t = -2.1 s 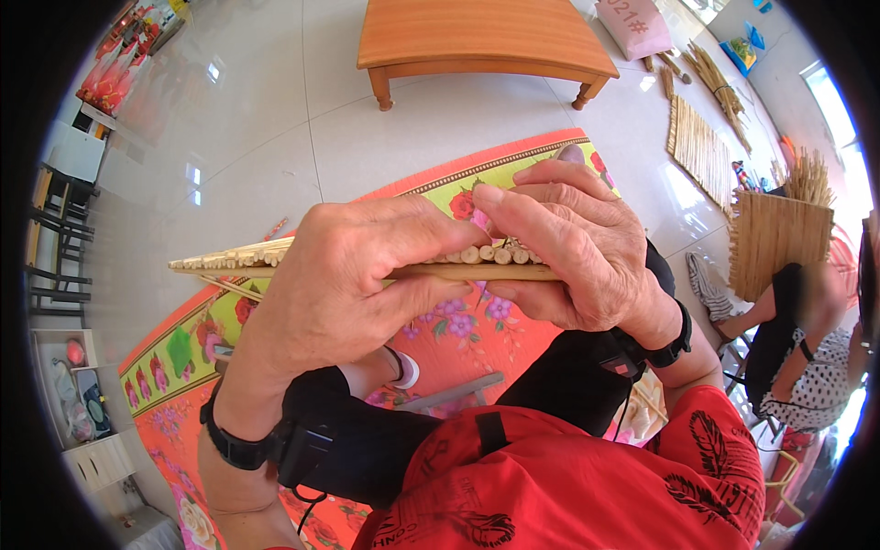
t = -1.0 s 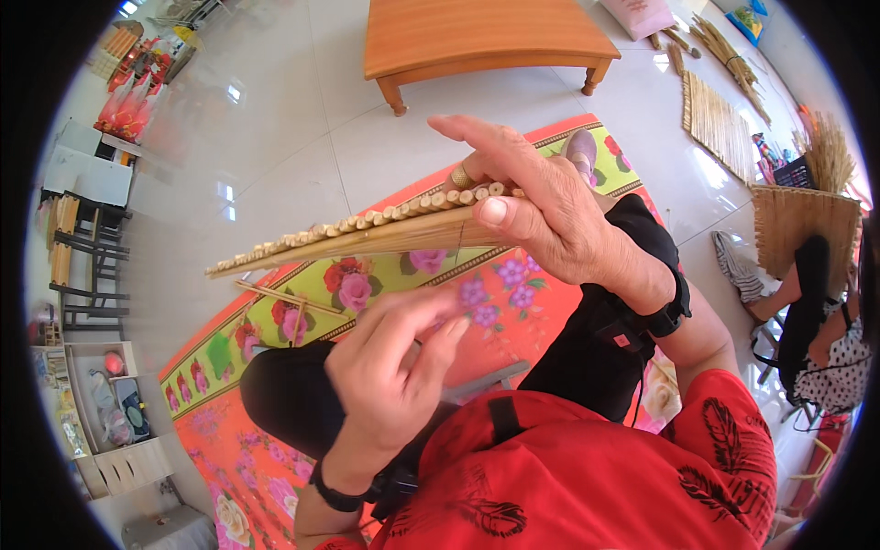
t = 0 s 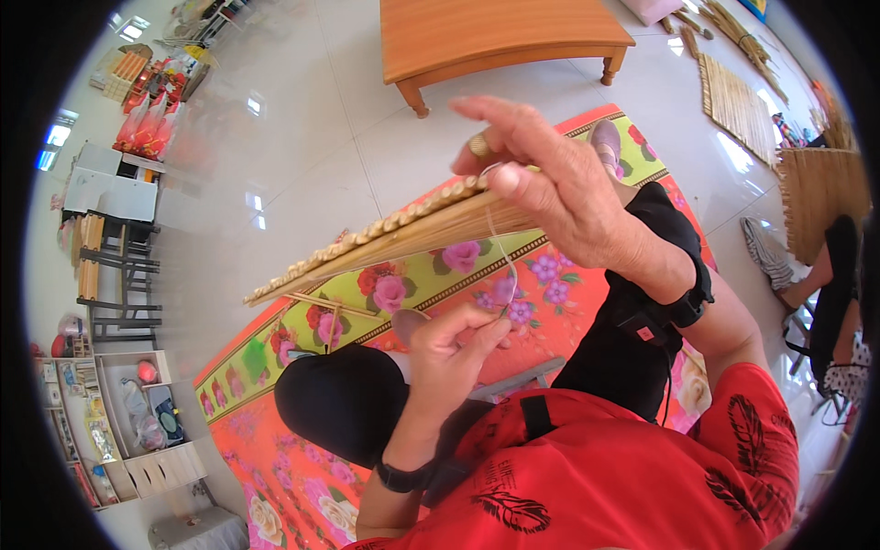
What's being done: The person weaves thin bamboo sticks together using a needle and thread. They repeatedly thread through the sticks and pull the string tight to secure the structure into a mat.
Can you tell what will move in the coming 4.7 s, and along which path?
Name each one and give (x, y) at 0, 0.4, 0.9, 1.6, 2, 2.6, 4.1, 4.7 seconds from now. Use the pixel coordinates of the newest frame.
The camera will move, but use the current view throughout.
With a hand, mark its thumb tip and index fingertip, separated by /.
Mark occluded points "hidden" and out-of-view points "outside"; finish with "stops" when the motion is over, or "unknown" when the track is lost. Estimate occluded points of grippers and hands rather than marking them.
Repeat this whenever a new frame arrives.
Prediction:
woven bamboo stick mat: (406, 232) (427, 218) (468, 231) (466, 255) (458, 200) (459, 164) (467, 160) (473, 163)
needle with white thread: (506, 308) (503, 280) (559, 250) (549, 408) (595, 206) (466, 146) (476, 140) (485, 149)
left hand: (504, 322)/(503, 324) (498, 295)/(490, 287) (489, 306)/(463, 266) (494, 279)/(499, 239) (457, 211)/(449, 163) (429, 151)/(420, 120) (441, 150)/(429, 119) (447, 155)/(435, 125)
right hand: (489, 171)/(467, 105) (560, 237)/(550, 173) (559, 298)/(553, 282) (561, 398)/(563, 388) (594, 236)/(586, 219) (489, 170)/(484, 172) (501, 171)/(480, 156) (510, 174)/(482, 152)

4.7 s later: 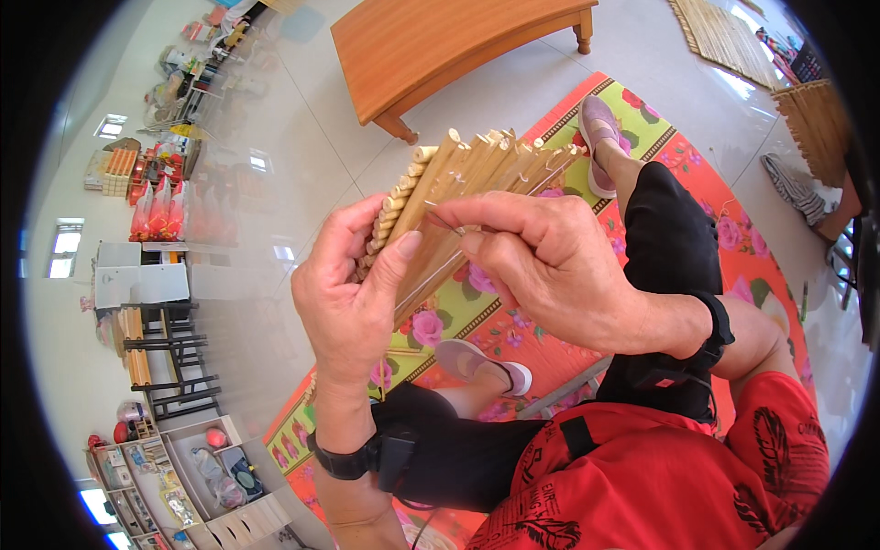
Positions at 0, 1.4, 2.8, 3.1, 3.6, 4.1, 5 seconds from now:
woven bamboo stick mat: (440, 227) (536, 289) (540, 288) (524, 289) (492, 315) (476, 339) (483, 348)
needle with white thread: (443, 216) (619, 365) (620, 361) (616, 351) (598, 348) (564, 331) (561, 336)
left hand: (409, 230)/(389, 199) (589, 360)/(599, 347) (581, 360)/(592, 341) (566, 327)/(574, 307) (549, 327)/(552, 308) (521, 329)/(509, 304) (512, 346)/(497, 330)
right hand: (479, 234)/(443, 217) (636, 358)/(621, 354) (628, 346)/(608, 349) (622, 334)/(621, 351) (606, 341)/(608, 366) (648, 311)/(632, 302) (579, 351)/(576, 349)

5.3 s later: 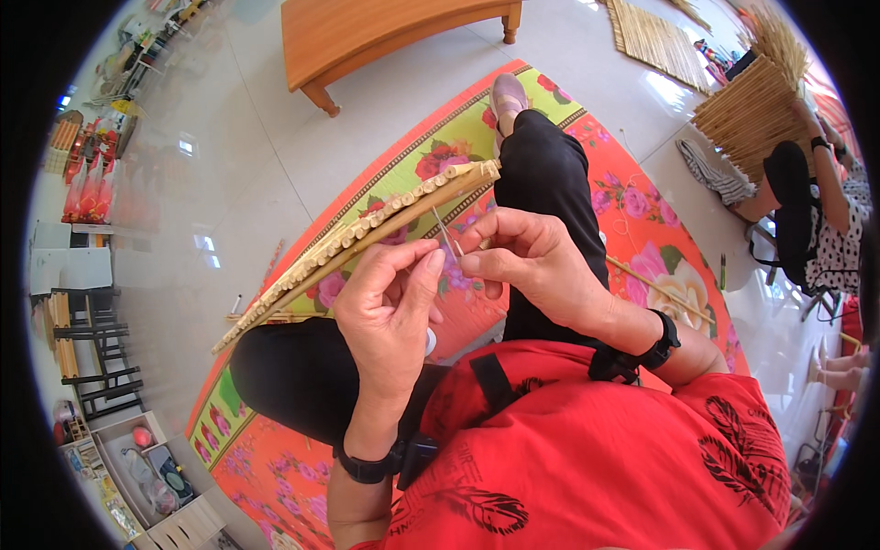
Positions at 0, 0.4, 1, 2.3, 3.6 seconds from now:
woven bamboo stick mat: (360, 241) (360, 241) (346, 247) (376, 225) (392, 172)
needle with white thread: (444, 231) (438, 224) hidden (470, 256) (460, 201)
left hand: (439, 260)/(437, 250) (445, 238)/(452, 231) (434, 224)/(453, 232) (479, 267)/(498, 268) (384, 186)/(381, 145)
right hand: (467, 258)/(463, 257) (477, 282)/(467, 269) (449, 173)/(439, 170) (494, 247)/(490, 254) (470, 201)/(462, 199)

